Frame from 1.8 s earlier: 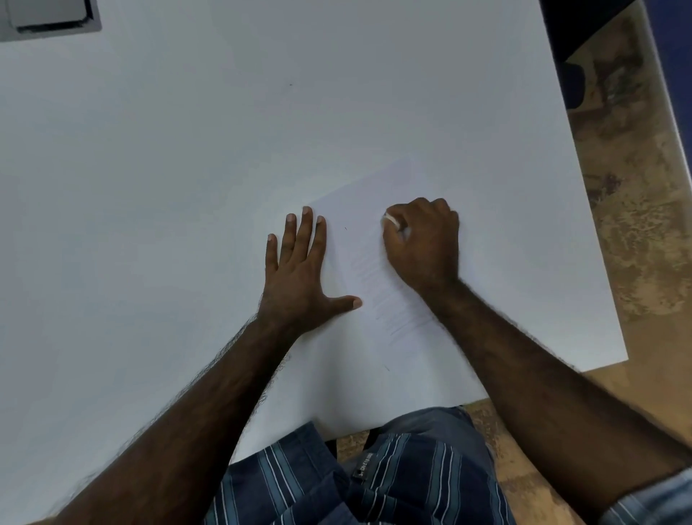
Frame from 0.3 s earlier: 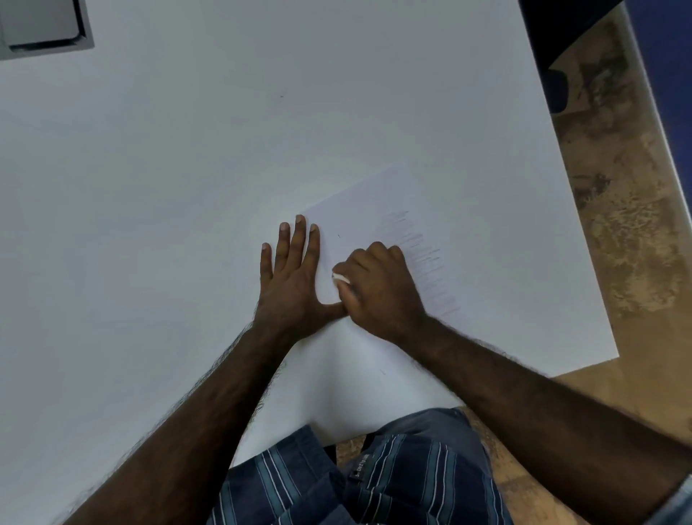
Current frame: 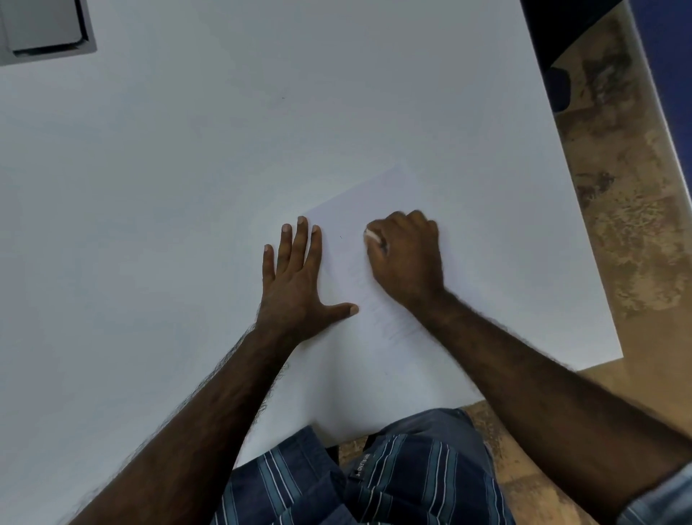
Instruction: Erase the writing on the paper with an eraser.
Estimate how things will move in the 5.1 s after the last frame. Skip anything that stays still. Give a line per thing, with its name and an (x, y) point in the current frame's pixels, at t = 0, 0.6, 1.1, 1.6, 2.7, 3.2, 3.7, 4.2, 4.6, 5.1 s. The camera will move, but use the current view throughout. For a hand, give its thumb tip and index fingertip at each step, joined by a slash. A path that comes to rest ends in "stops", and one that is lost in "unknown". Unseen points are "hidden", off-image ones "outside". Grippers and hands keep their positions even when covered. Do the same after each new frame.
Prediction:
small white eraser: (373, 235) (348, 283) (349, 284) (388, 238) (391, 227) (394, 219) (378, 235) (363, 252) (382, 233) (388, 240)
left hand: (359, 304)/(312, 226) (360, 299)/(312, 226) (360, 298)/(312, 225) (362, 301)/(315, 223) (371, 271)/(352, 207) (372, 271)/(352, 208) (379, 269)/(352, 207) (371, 269)/(351, 208) (369, 271)/(353, 208) (369, 273)/(358, 210)
right hand: (378, 237)/(376, 237) (351, 284)/(350, 280) (352, 284)/(351, 280) (389, 240)/(390, 237) (395, 228)/(393, 226) (399, 222)/(398, 222) (381, 237)/(379, 236) (367, 253)/(365, 250) (389, 235)/(384, 238) (397, 241)/(392, 239)

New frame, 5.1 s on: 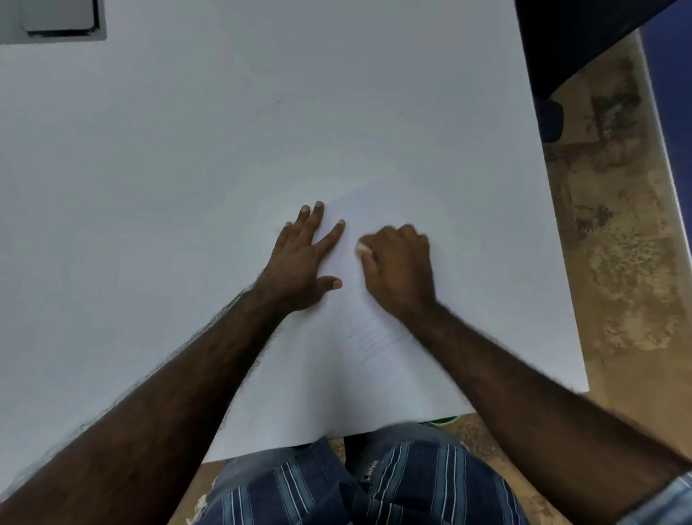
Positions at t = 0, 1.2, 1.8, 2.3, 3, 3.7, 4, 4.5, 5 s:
small white eraser: (363, 249) (381, 233) (388, 225) (389, 231) (390, 232) (366, 258) (368, 245) (358, 249) (370, 222)
left hand: (343, 279)/(338, 217) (340, 279)/(338, 216) (370, 279)/(347, 222) (370, 281)/(341, 222) (370, 281)/(341, 223) (371, 277)/(341, 223) (368, 279)/(341, 224) (367, 276)/(341, 224) (370, 281)/(334, 226)
right hand: (372, 250)/(368, 248) (387, 236)/(385, 236) (391, 227)/(391, 225) (396, 232)/(394, 234) (396, 233)/(396, 234) (369, 258)/(368, 255) (373, 245)/(371, 247) (359, 250)/(357, 248) (372, 224)/(371, 224)

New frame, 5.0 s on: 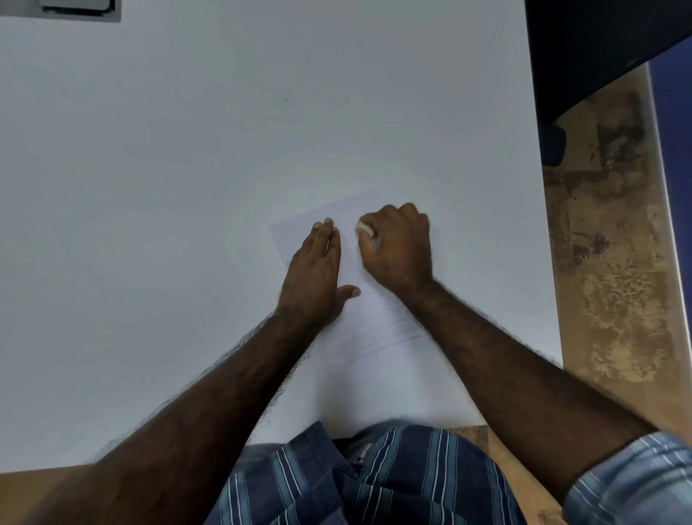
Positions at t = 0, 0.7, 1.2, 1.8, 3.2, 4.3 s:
small white eraser: (364, 228) (371, 226) (373, 249) (327, 290) (344, 255) (318, 282)
left hand: (359, 287)/(329, 229) (358, 287)/(330, 226) (330, 293)/(300, 242) (326, 320)/(293, 241) stops
right hand: (366, 230)/(366, 231) (371, 227)/(373, 227) (374, 251)/(374, 251) (329, 289)/(327, 287) (351, 256)/(351, 260) (322, 282)/(321, 280)

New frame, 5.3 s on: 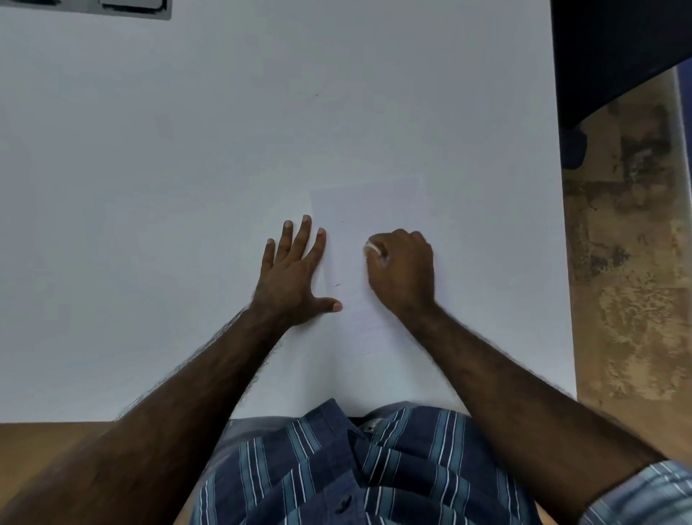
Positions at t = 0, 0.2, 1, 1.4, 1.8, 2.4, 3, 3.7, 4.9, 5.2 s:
small white eraser: (372, 248) (344, 285) (355, 269) (343, 278) (383, 245) (391, 256) (370, 267) (386, 251) (407, 247) (405, 250)
left hand: (343, 304)/(319, 226) (345, 302)/(320, 226) (344, 304)/(320, 226) (345, 303)/(320, 226) (344, 303)/(319, 226) (362, 284)/(354, 226) (362, 286)/(352, 226) (362, 284)/(354, 224) (372, 272)/(359, 221) (380, 279)/(368, 222)
right hand: (378, 249)/(375, 258) (346, 286)/(344, 285) (359, 269)/(357, 268) (346, 280)/(344, 278) (387, 249)/(387, 249) (397, 257)/(395, 253) (375, 267)/(371, 267) (392, 253)/(389, 255) (409, 252)/(407, 250) (406, 252)/(406, 250)

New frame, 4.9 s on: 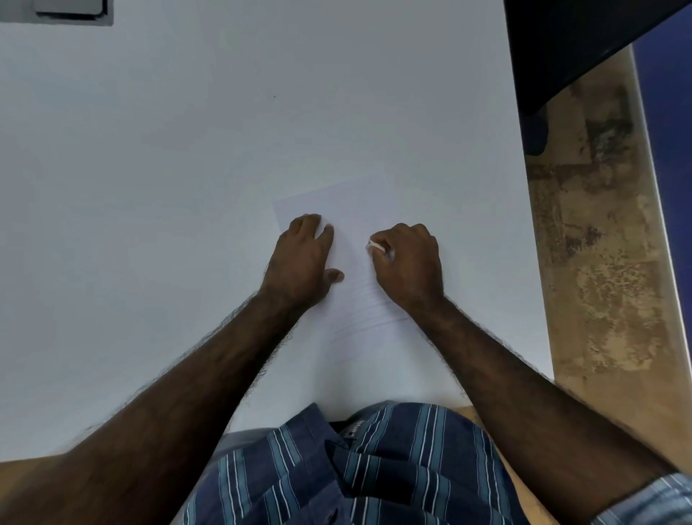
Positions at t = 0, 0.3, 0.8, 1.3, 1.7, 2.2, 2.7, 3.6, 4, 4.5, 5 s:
small white eraser: (376, 246) (374, 249) (363, 253) (350, 263) (356, 261) (379, 241) (393, 228) (374, 241) (378, 227) (356, 249) (363, 223)
right hand: (378, 251)/(377, 248) (376, 251)/(376, 249) (367, 254)/(365, 256) (353, 263)/(351, 263) (359, 262)/(357, 260) (382, 242)/(380, 244) (398, 230)/(397, 232) (379, 243)/(378, 245) (384, 231)/(383, 233) (362, 250)/(361, 250) (367, 224)/(367, 224)

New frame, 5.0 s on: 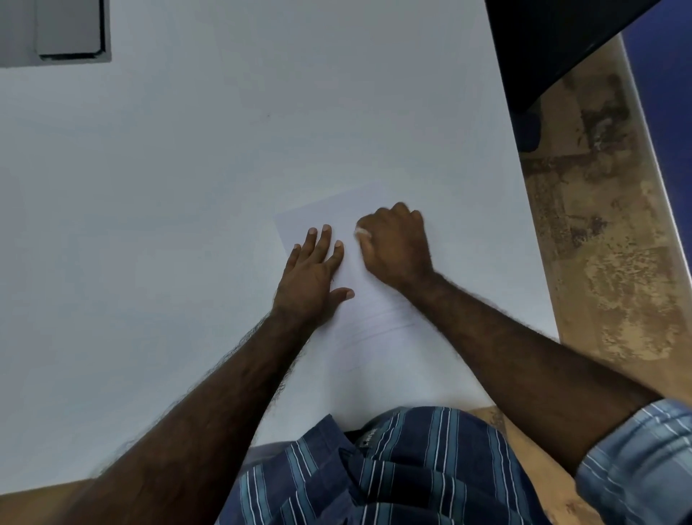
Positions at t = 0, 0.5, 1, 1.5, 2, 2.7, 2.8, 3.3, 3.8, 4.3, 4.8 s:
small white eraser: (362, 232) (383, 251) (359, 284) (376, 267) (391, 246) (374, 264) (389, 244) (371, 257) (365, 252) (383, 227) (386, 262)
left hand: (353, 287)/(337, 237) (351, 287)/(335, 234) (364, 300)/(342, 239) (364, 301)/(341, 239) (363, 299)/(342, 240) (362, 299)/(342, 240) (361, 301)/(343, 240) (362, 300)/(342, 241) (362, 300)/(342, 241) (361, 300)/(342, 241) (368, 297)/(347, 237)
right hand: (367, 232)/(367, 232) (384, 254)/(384, 252) (366, 283)/(363, 283) (381, 266)/(380, 267) (397, 249)/(397, 251) (377, 266)/(377, 263) (396, 245)/(396, 245) (374, 258)/(374, 256) (368, 252)/(368, 252) (387, 227)/(385, 231) (389, 264)/(386, 266)

